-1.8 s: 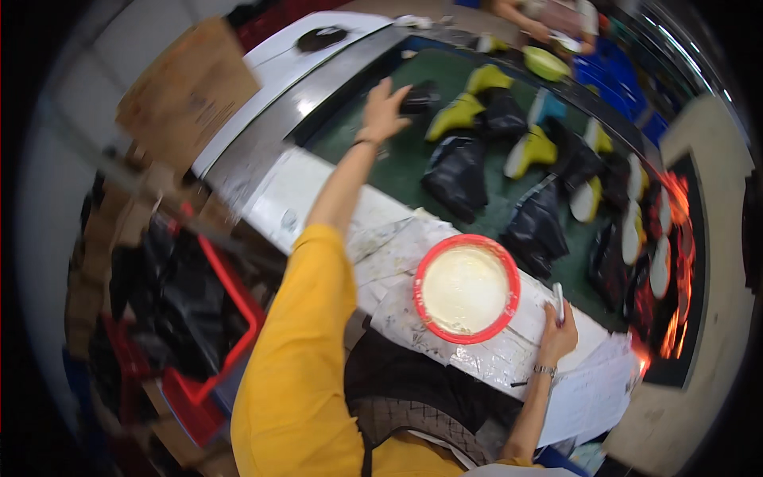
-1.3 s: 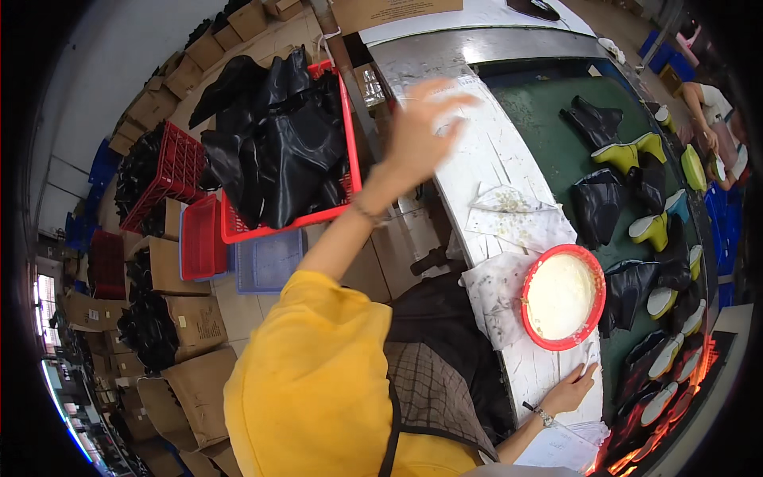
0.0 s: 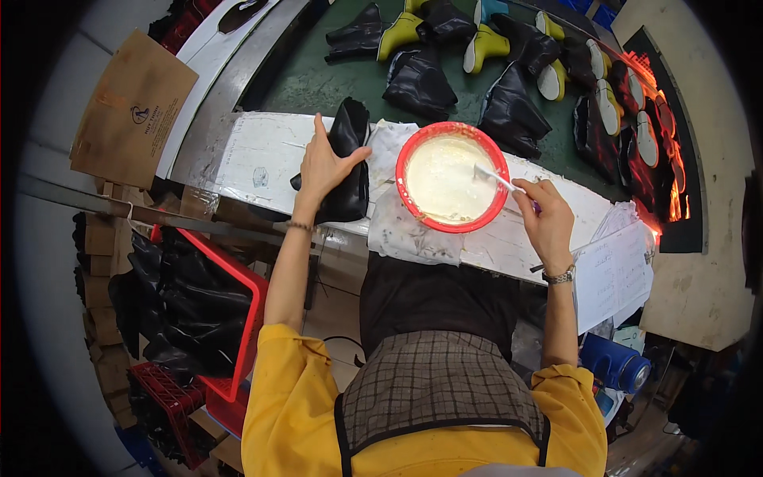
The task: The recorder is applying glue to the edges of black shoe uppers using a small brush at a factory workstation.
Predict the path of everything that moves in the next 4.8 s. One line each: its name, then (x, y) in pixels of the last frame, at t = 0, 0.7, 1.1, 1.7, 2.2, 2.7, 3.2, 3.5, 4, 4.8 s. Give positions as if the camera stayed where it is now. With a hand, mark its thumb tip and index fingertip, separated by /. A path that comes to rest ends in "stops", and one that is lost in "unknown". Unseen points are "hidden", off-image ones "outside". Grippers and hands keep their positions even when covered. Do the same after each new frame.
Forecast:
small white glue brush: (503, 182) (469, 179) (464, 191) (447, 196) (490, 189) (500, 187) (489, 174) (482, 168) (471, 199) (495, 175)
black leather shoe upper: (346, 165) (387, 238) (381, 227) (372, 214) (336, 165) (336, 161) (410, 179) (408, 166) (410, 143) (357, 197)
left hand: (362, 150)/(316, 118) (395, 219)/(396, 200) (389, 204)/(389, 186) (376, 179)/(373, 166) (349, 152)/(321, 111) (322, 208)/(321, 151) (373, 250)/(371, 195) (383, 233)/(369, 175) (377, 205)/(372, 142) (312, 239)/(314, 234)
right hand: (518, 196)/(518, 190) (487, 187)/(486, 171) (481, 199)/(480, 186) (466, 199)/(464, 186) (505, 194)/(508, 189) (514, 195)/(516, 191) (497, 182)/(499, 173) (496, 180)/(499, 166) (488, 207)/(492, 191) (507, 186)/(509, 177)

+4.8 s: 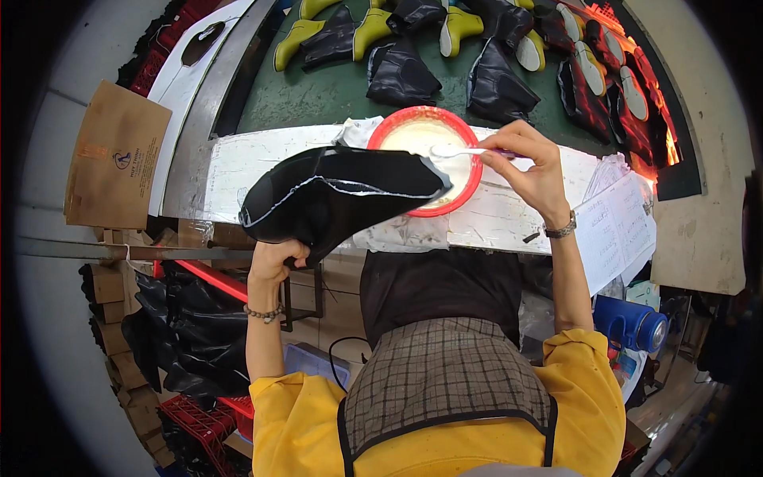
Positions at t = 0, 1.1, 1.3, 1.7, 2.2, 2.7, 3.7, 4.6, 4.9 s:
small white glue brush: (467, 151) (436, 168) (474, 176) (461, 161) (392, 181) (443, 148) (510, 126) (515, 134) (518, 123)
black leather shoe upper: (336, 200) (371, 225) (358, 221) (373, 228) (431, 263) (383, 219) (298, 84) (319, 61) (317, 72)
left hand: (301, 249)/(301, 245) (321, 269)/(340, 232) (310, 266)/(326, 225) (326, 270)/(343, 244) (366, 284)/(395, 264) (333, 267)/(358, 234) (282, 126)/(301, 120) (318, 90)/(325, 89) (302, 111)/(274, 102)
right hand: (482, 161)/(482, 150) (459, 169)/(457, 154) (485, 179)/(484, 168) (480, 168)/(481, 161) (422, 176)/(416, 160) (463, 153)/(459, 140) (511, 143)/(505, 145) (518, 154)/(514, 153) (516, 139)/(513, 138)

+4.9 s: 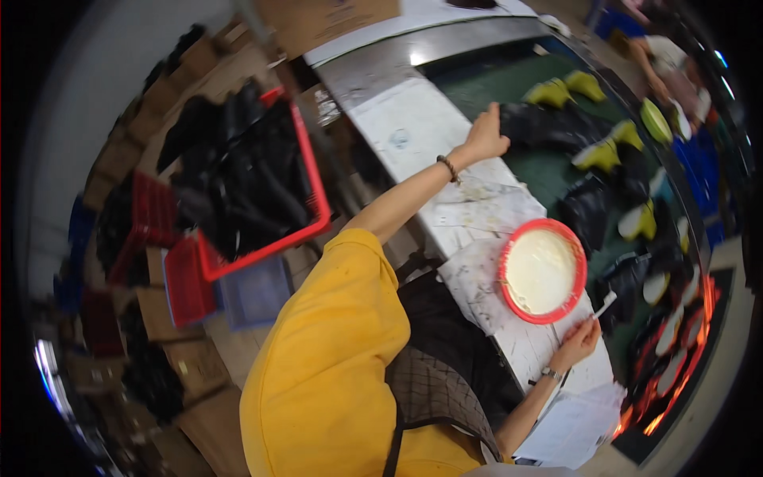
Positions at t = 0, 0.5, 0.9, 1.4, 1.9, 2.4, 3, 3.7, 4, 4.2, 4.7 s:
small white glue brush: (602, 309) (599, 305) (599, 309) (564, 303) (566, 306) (537, 285) (564, 269) (511, 272) (561, 303) (579, 295) (582, 293)
black leather shoe upper: (539, 128) (554, 142) stops
black leather shoe upper: hidden (196, 124) (181, 85) (457, 196) (436, 205) (443, 283) (495, 211) (520, 204) (519, 225) (527, 241) (529, 263)
left hand: (502, 138)/(491, 107) (177, 131)/(175, 112) (171, 101)/(164, 100) (423, 205)/(439, 205) (463, 178)/(470, 146) (486, 293)/(488, 278) (525, 166)/(524, 150) (486, 268)/(506, 186) (470, 285)/(501, 199) (466, 288)/(516, 213) (460, 295)/(529, 244)
right hand: (590, 318)/(588, 313) (587, 314)/(586, 308) (588, 321)/(587, 316) (568, 316)/(571, 312) (566, 327)/(569, 322) (550, 300)/(556, 290) (518, 278)/(535, 264) (503, 278)/(517, 265) (566, 306)/(570, 306) (577, 311)/(581, 306) (584, 307)/(592, 301)

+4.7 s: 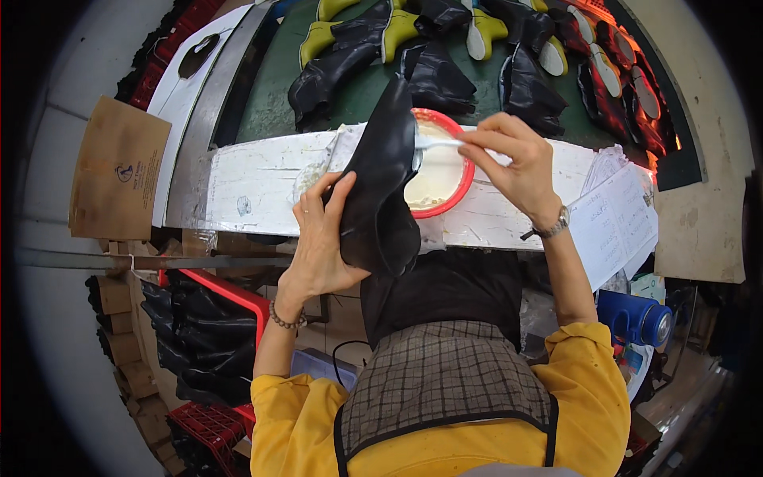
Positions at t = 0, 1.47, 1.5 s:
small white glue brush: (451, 142) (442, 190) (449, 178)
black leather shoe upper: (381, 179) (360, 145) (354, 145)
left hand: (373, 257)/(353, 173) (356, 211)/(324, 129) (353, 215)/(318, 131)
right hand: (467, 148)/(467, 136) (463, 197)/(461, 183) (466, 188)/(465, 176)

